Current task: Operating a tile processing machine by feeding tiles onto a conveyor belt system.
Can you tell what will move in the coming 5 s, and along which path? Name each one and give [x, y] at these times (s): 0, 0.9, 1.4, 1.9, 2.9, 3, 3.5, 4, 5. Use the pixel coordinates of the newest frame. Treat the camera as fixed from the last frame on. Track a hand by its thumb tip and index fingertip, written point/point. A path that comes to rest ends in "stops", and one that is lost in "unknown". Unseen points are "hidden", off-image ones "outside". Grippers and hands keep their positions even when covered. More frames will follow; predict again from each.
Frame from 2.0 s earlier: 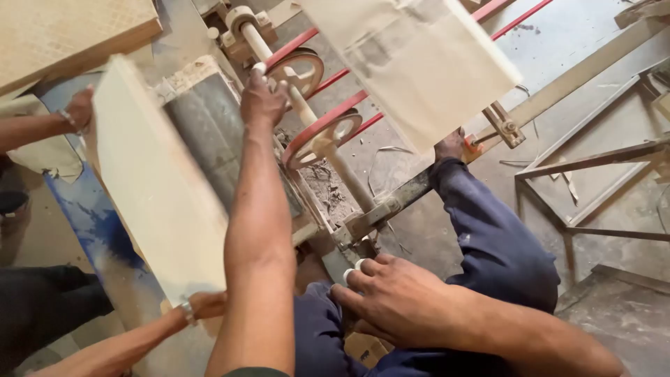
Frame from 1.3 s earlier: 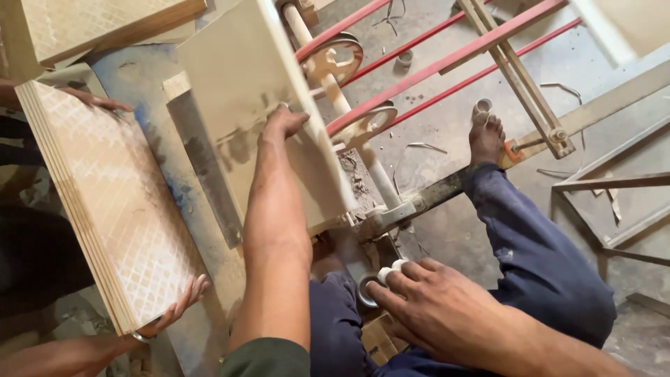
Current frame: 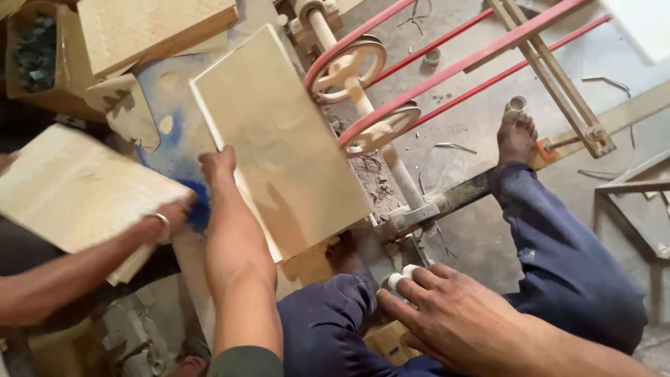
tile with brown paper: [281, 145] [243, 137] hidden hidden hidden hidden hidden hidden hidden
glossy white tile: [643, 23] [357, 97] [277, 138] [266, 136] [266, 136] [266, 136] [266, 136] hidden hidden
tile with brown paper: hidden hidden hidden hidden [511, 39] [511, 39] [334, 114] [279, 131] [211, 104]
glossy white tile: hidden hidden hidden hidden hidden hidden hidden [667, 29] [307, 122]
left hand: [230, 144]/[209, 157] [300, 96]/[272, 108] [228, 117]/[193, 131] [313, 123]/[303, 126] [347, 93]/[339, 97] [358, 87]/[352, 93] [270, 113]/[265, 129] [233, 110]/[198, 115] [237, 124]/[228, 148]
right hand: [408, 347]/[385, 295] [412, 341]/[389, 283] [406, 340]/[386, 289] [402, 337]/[384, 285] [409, 333]/[389, 283] [410, 334]/[394, 287] [407, 338]/[390, 288] stops

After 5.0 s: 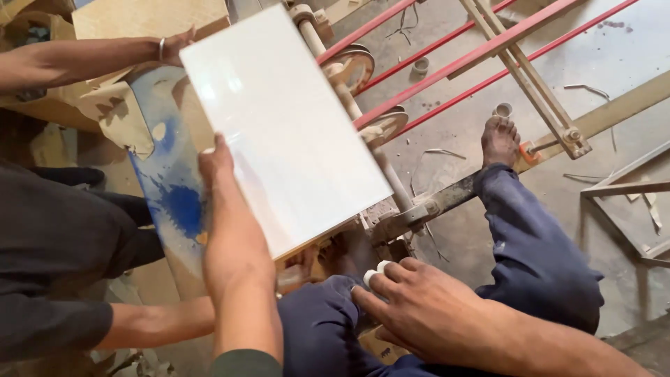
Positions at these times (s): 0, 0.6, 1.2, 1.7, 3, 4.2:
glossy white tile: [285, 131] [221, 160] hidden hidden hidden hidden
tile with stained brown paper: hidden [627, 27] [627, 27] [281, 118] [191, 139] hidden
tile with stained brown paper: hidden hidden hidden hidden [301, 137] [202, 135]
tile with stained brown paper: hidden hidden hidden hidden [646, 9] [299, 121]
left hand: [218, 135]/[210, 158] [284, 80]/[262, 74] [301, 99]/[283, 97] [308, 111]/[293, 109] [248, 136]/[243, 148] [249, 121]/[246, 136]
right hand: [382, 341]/[360, 289] [379, 323]/[359, 282] [380, 330]/[360, 282] [383, 338]/[360, 284] [386, 347]/[366, 297] [385, 334]/[366, 286]

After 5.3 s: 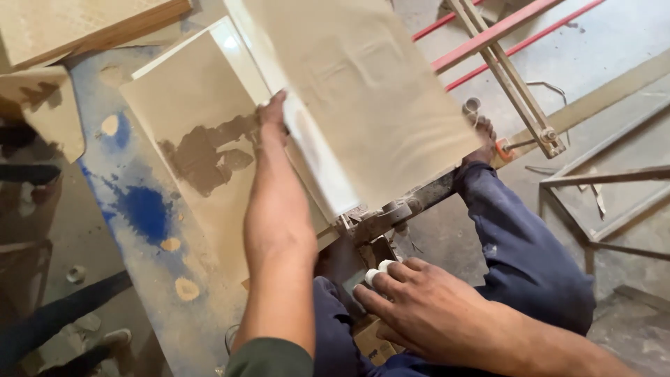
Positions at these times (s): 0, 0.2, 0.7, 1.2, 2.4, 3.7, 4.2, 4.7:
tile with brown paper: [351, 89] [293, 114] [249, 140] [213, 138] hidden hidden hidden hidden
glossy white tile: hidden hidden [548, 42] [365, 76] [192, 157] hidden hidden hidden
tile with stained brown paper: hidden hidden hidden hidden hidden [406, 85] [260, 143] [230, 158]
left hand: [286, 90]/[284, 97] [217, 121]/[220, 130] [250, 90]/[242, 93] [293, 65]/[281, 56] [297, 69]/[287, 60] [343, 84]/[326, 88] [191, 143]/[175, 158] [306, 80]/[281, 76]
right hand: [383, 337]/[363, 289] [384, 348]/[364, 293] [386, 341]/[364, 288] [385, 334]/[367, 285] [385, 340]/[361, 290] [391, 333]/[370, 288] [388, 351]/[363, 299] [386, 333]/[363, 289]

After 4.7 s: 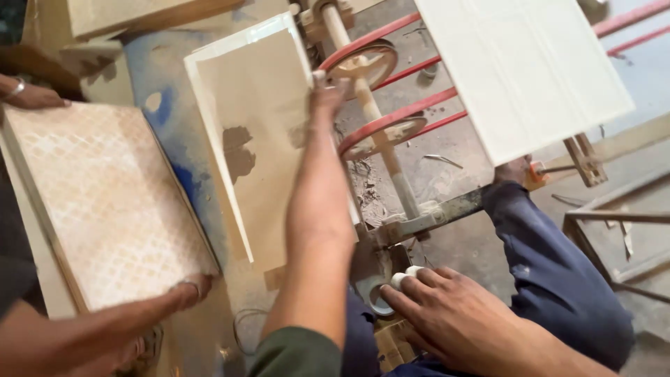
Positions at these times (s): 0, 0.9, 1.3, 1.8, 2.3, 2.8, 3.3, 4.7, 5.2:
glossy white tile: [523, 68] [264, 135] [239, 119] [239, 119] hidden hidden hidden hidden hidden
tile with brown paper: hidden [592, 46] [592, 46] [353, 117] [278, 141] [253, 134] hidden hidden hidden
glossy white tile: hidden hidden hidden hidden [580, 44] [418, 77] [292, 132] hidden hidden
tile with brown paper: hidden hidden hidden hidden hidden hidden hidden [284, 113] [256, 124]
left hand: [346, 79]/[321, 73] [215, 109]/[186, 120] [349, 83]/[331, 79] [268, 98]/[277, 125] [249, 97]/[241, 103] [354, 77]/[344, 81] [207, 126]/[207, 142] [336, 96]/[318, 89] [350, 82]/[334, 74]
right hand: [407, 334]/[388, 287] [397, 340]/[373, 290] [403, 324]/[383, 279] [401, 334]/[384, 288] [395, 332]/[380, 288] [403, 320]/[387, 279] [401, 339]/[386, 292] [407, 337]/[386, 287] [404, 338]/[386, 282]

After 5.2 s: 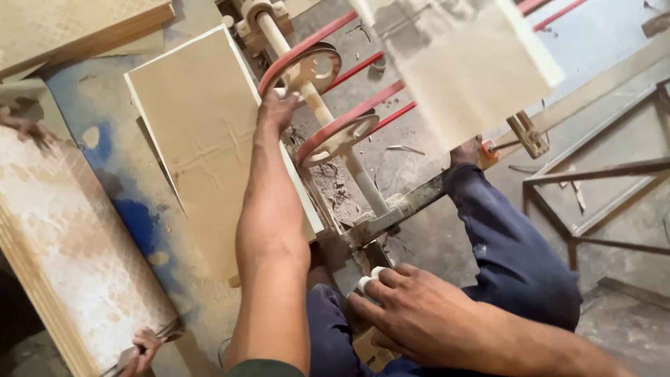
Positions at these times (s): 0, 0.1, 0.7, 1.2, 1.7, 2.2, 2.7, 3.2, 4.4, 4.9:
tile with stained brown paper: [455, 58] [455, 58] [244, 137] [231, 162] [214, 167] [214, 167] [214, 167] [214, 167] hidden hidden
tile with stained brown paper: hidden hidden hidden hidden hidden [501, 24] [394, 67] [251, 147] [207, 160] [207, 160]
left hand: [297, 94]/[281, 88] [304, 89]/[282, 87] [195, 150]/[178, 163] [256, 142]/[232, 139] [290, 123]/[270, 114] [352, 85]/[327, 69] [339, 95]/[314, 91] [199, 150]/[187, 165] [301, 130]/[290, 136] [279, 120]/[264, 127]
right hand: [379, 348]/[355, 295] [378, 349]/[353, 295] [375, 353]/[348, 302] [377, 342]/[359, 302] [389, 344]/[358, 298] [386, 339]/[362, 290] [397, 345]/[372, 295] [382, 361]/[355, 306] [378, 345]/[360, 302] [392, 359]/[371, 310]

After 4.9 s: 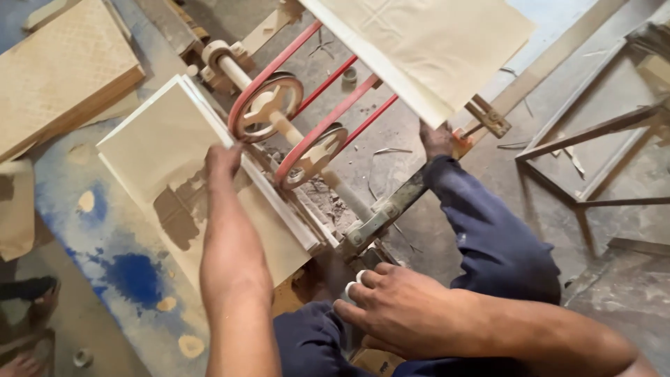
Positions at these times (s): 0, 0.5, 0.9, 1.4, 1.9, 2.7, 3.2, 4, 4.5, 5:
tile with brown paper: [424, 44] [281, 124] [203, 201] [191, 192] [191, 192] hidden hidden hidden hidden hidden
glossy white tile: hidden hidden [450, 18] [450, 18] [232, 146] [125, 238] hidden hidden hidden hidden
tile with brown paper: hidden hidden hidden hidden hidden [342, 70] [248, 148] [170, 196] stops
left hand: [243, 143]/[231, 152] [236, 141]/[239, 145] [148, 223]/[146, 233] [251, 124]/[245, 123] [188, 159]/[197, 166] [229, 113]/[213, 107] [246, 132]/[227, 128] [238, 137]/[235, 135] [215, 123]/[209, 120] [210, 129]/[208, 128]
right hand: [370, 350]/[344, 308] [360, 358]/[334, 314] [352, 369]/[326, 326] [351, 353]/[330, 312] [353, 350]/[328, 309] [349, 344]/[324, 303] [351, 337]/[324, 300] [351, 352]/[323, 311] [349, 334]/[332, 310] [350, 336]/[335, 309]

